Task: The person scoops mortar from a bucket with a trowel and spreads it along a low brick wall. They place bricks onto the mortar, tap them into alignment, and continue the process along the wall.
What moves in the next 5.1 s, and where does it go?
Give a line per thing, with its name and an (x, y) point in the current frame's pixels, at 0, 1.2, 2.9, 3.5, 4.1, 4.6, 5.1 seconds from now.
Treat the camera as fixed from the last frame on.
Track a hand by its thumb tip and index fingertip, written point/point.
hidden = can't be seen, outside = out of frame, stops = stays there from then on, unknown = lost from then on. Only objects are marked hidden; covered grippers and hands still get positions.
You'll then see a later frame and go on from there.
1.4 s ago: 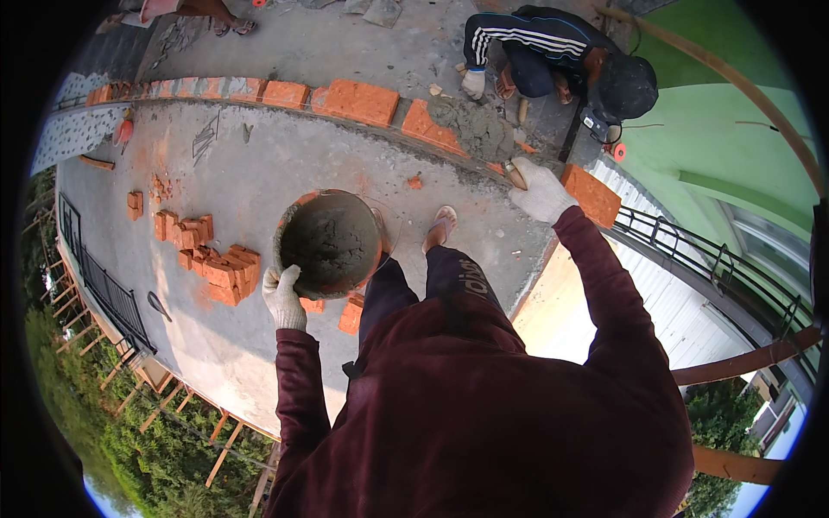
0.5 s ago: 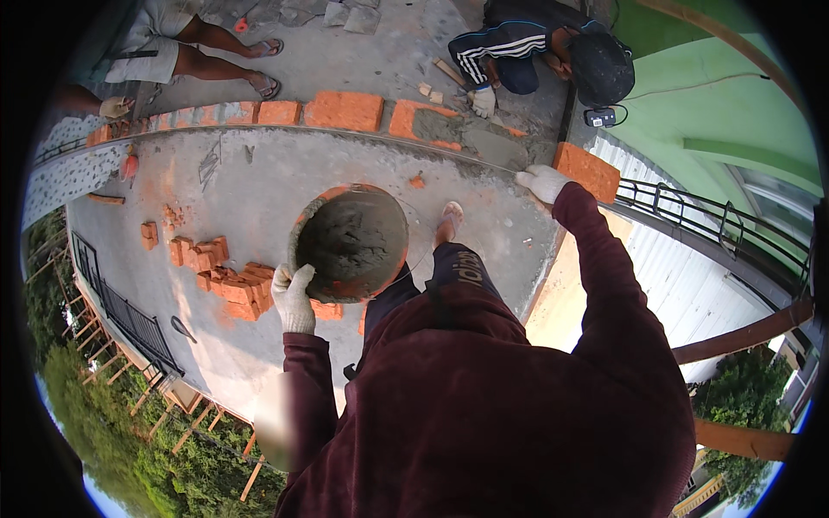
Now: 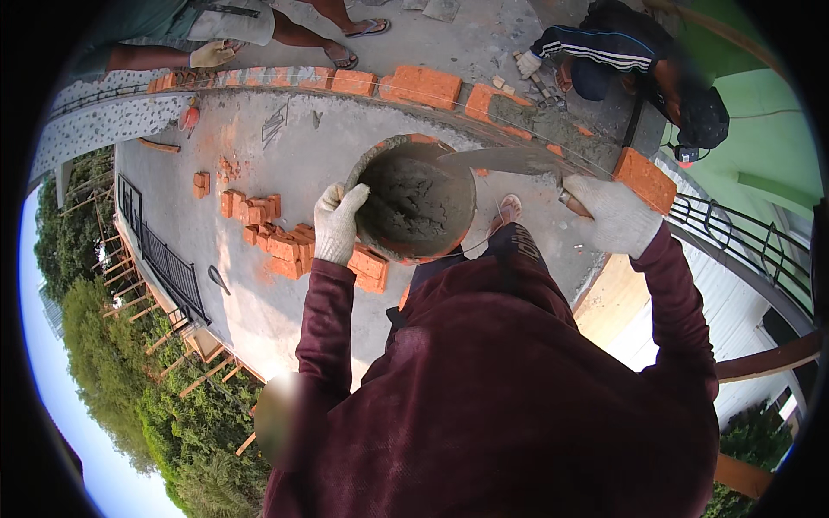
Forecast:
orange mortar bucket: (412, 198) (361, 164) (406, 202) (319, 171) (293, 186) (304, 181) (311, 179)
steel trowel with wooden handle: (518, 163) (369, 192) (508, 113) (342, 162) (272, 165) (335, 155) (363, 149)
left hand: (362, 188)/(350, 206) (293, 167)/(273, 172) (368, 208)/(359, 227) (265, 150)/(261, 161) (242, 162)/(234, 171) (253, 155)/(244, 176) (279, 141)/(255, 156)
right hand: (574, 209)/(569, 186) (397, 260)/(405, 242) (540, 146)/(545, 132) (408, 178)/(389, 149) (339, 176)/(319, 150) (395, 181)/(386, 157) (410, 184)/(423, 174)

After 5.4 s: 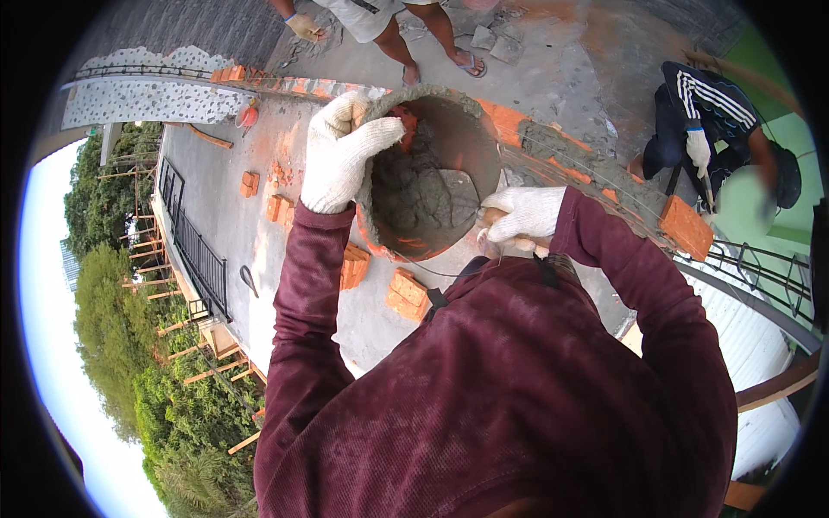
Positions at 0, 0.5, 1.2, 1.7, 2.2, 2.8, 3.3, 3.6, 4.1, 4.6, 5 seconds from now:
orange mortar bucket: (427, 172) (437, 184) (433, 240) (426, 219) (404, 184) (388, 170) (385, 170) (393, 166) (406, 155) (430, 180) (411, 167)
steel trowel with wooden handle: (453, 201) (452, 213) (527, 120) (536, 136) (405, 142) (430, 164) (362, 160) (384, 156) (452, 102) (447, 198) (417, 203)
left hand: (394, 122)/(369, 132) (398, 180)/(386, 202) (399, 247)/(400, 264) (390, 230)/(387, 250) (352, 156)/(338, 177) (320, 135)/(313, 149) (316, 136)/(296, 155) (322, 135)/(305, 154) (368, 114)/(339, 134) (420, 120)/(376, 128) (371, 158)/(346, 183)
right hand: (492, 238)/(497, 234) (490, 239)/(484, 247) (554, 152)/(554, 142) (569, 163)/(571, 150) (485, 172)/(460, 137) (502, 188)/(479, 151) (454, 189)/(425, 149) (472, 182)/(440, 141) (475, 159)/(486, 130) (493, 226)/(477, 216) (460, 233)/(442, 246)

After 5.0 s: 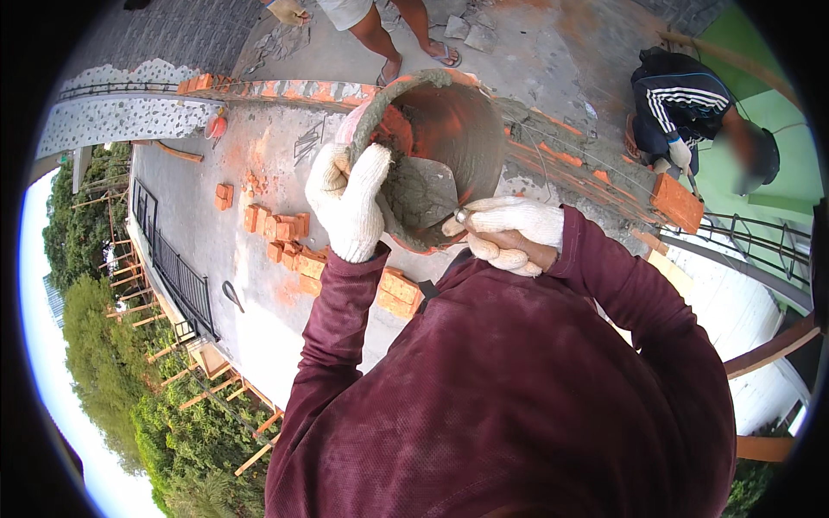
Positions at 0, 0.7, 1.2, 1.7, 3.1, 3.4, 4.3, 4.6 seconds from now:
orange mortar bucket: (425, 158) (463, 194) (477, 221) (459, 227) (241, 514) (303, 334) (341, 36) outside
steel trowel with wooden handle: (427, 196) (585, 154) (580, 149) (455, 196) hidden (464, 214) (628, 184) (565, 165)
left hand: (381, 150)/(355, 179) (419, 203)/(414, 231) (429, 238)/(426, 260) (411, 233)/(404, 262) outside (282, 358)/(286, 356) (273, 75)/(286, 72) (432, 214)/(430, 220)
right hand: (477, 223)/(455, 238) (635, 193)/(611, 191) (608, 187)/(609, 175) (523, 211)/(496, 178) (483, 254)/(444, 253) (526, 278)/(493, 268) (632, 232)/(634, 219) (563, 195)/(561, 204)

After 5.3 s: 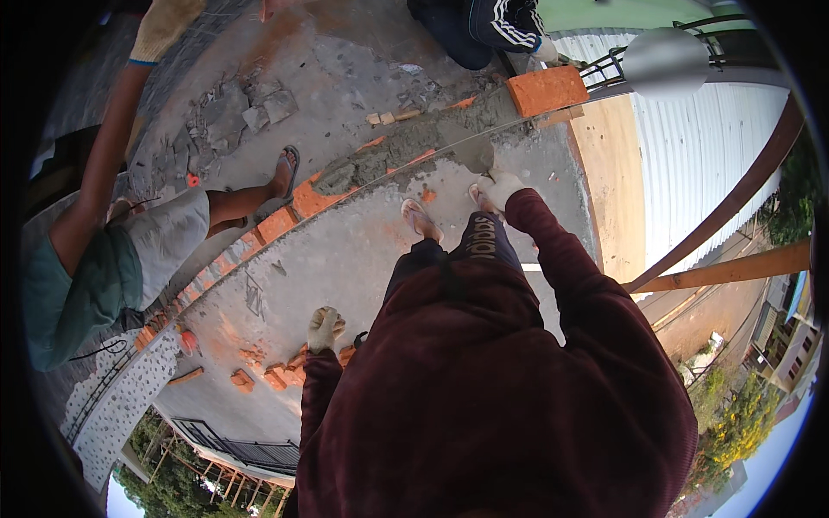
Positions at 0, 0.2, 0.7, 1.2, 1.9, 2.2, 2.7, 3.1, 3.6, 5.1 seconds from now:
steel trowel with wooden handle: (474, 153) (483, 149) (493, 137) (457, 121) (510, 102) (511, 159) (457, 154) (528, 131) (482, 161) (498, 192)
orange clay brick: (471, 326) (471, 326) (471, 326) (471, 326) (471, 326) (471, 326) (471, 326) (471, 326) (471, 326) (356, 328)
left hand: (332, 308)/(331, 312) (348, 318)/(347, 321) (343, 299)/(342, 301) (364, 296)/(363, 299) (348, 292)/(346, 295) (348, 297)/(344, 300) (418, 339)/(418, 341) (442, 352)/(442, 354) (499, 368)/(502, 369) (384, 355)/(337, 322)
right hand: (480, 180)/(485, 181) (491, 176)/(495, 177) (502, 160)/(504, 166) (500, 179)/(497, 143) (540, 125)/(544, 115) (551, 215)/(559, 201) (473, 175)/(479, 170) (559, 151)/(564, 147) (514, 192)/(517, 179) (523, 224)/(526, 216)

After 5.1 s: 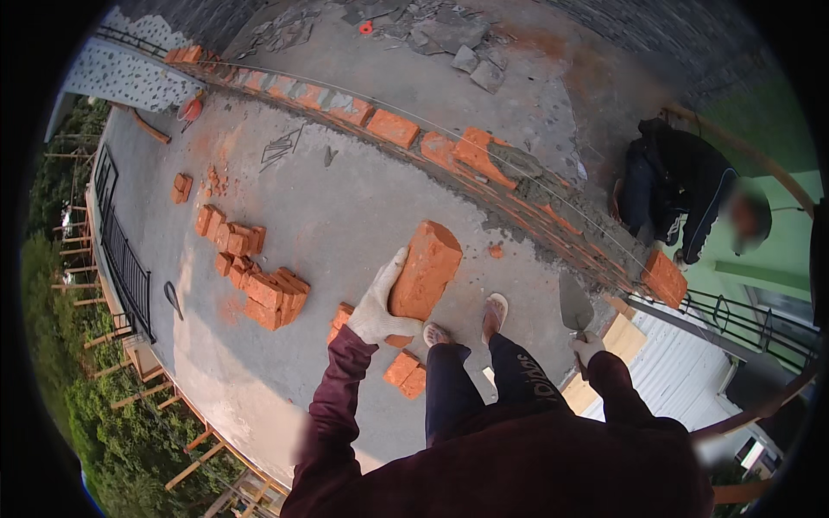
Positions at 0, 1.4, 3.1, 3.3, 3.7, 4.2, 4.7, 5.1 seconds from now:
steel trowel with wooden handle: (575, 306) (529, 378) (545, 351) (555, 346) (603, 334) (646, 288) (660, 243) (705, 280)
orange clay brick: (424, 275) (622, 236) (622, 241) (621, 239) (619, 243) (617, 243) (620, 244) (625, 249)
left hand: (419, 325)/(403, 249) (594, 241)/(633, 227) (593, 246)/(630, 230) (592, 242)/(629, 231) (589, 242)/(626, 233) (587, 238)/(627, 225) (587, 240)/(623, 231) (591, 247)/(624, 237)
right hand: (569, 343)/(572, 340) (501, 383)/(495, 385) (515, 363)/(514, 365) (524, 359)/(523, 361) (561, 348)/(572, 354) (618, 303)/(636, 299) (619, 279)/(641, 275) (654, 298)/(667, 298)

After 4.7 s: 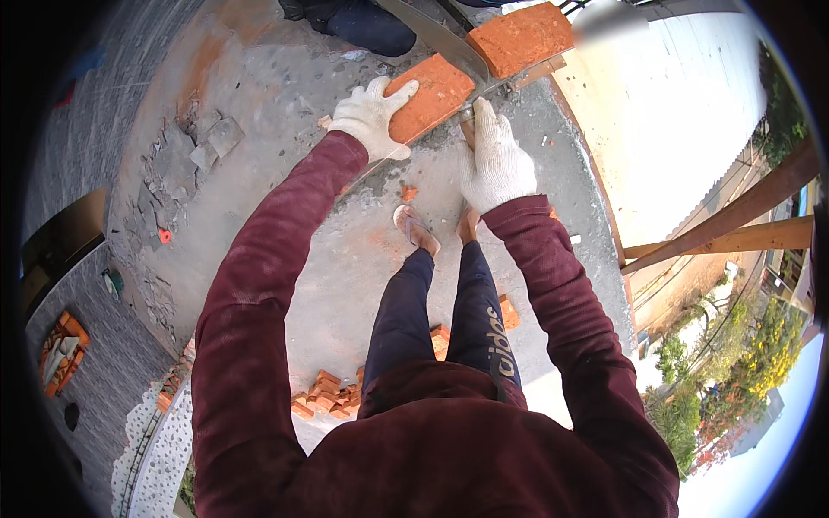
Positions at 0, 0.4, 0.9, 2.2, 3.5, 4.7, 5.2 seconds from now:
steel trowel with wooden handle: (443, 45) (548, 1) (553, 46) (360, 85) (264, 138) (441, 287) (448, 276)
orange clay brick: (426, 98) (437, 95) (410, 110) (410, 110) (410, 110) (410, 110) hidden
left hand: (400, 151)/(411, 82) (411, 149)/(421, 83) (452, 168)/(462, 169) (445, 130)/(458, 134) (484, 182)/(473, 185) (518, 308)/(530, 310) (498, 293)/(497, 309)
right hand: (464, 148)/(480, 102) (518, 129)/(536, 95) (469, 79)/(457, 62) (434, 70)/(420, 66) (323, 90)/(298, 94) (474, 285)/(469, 277) (473, 283)/(467, 274)

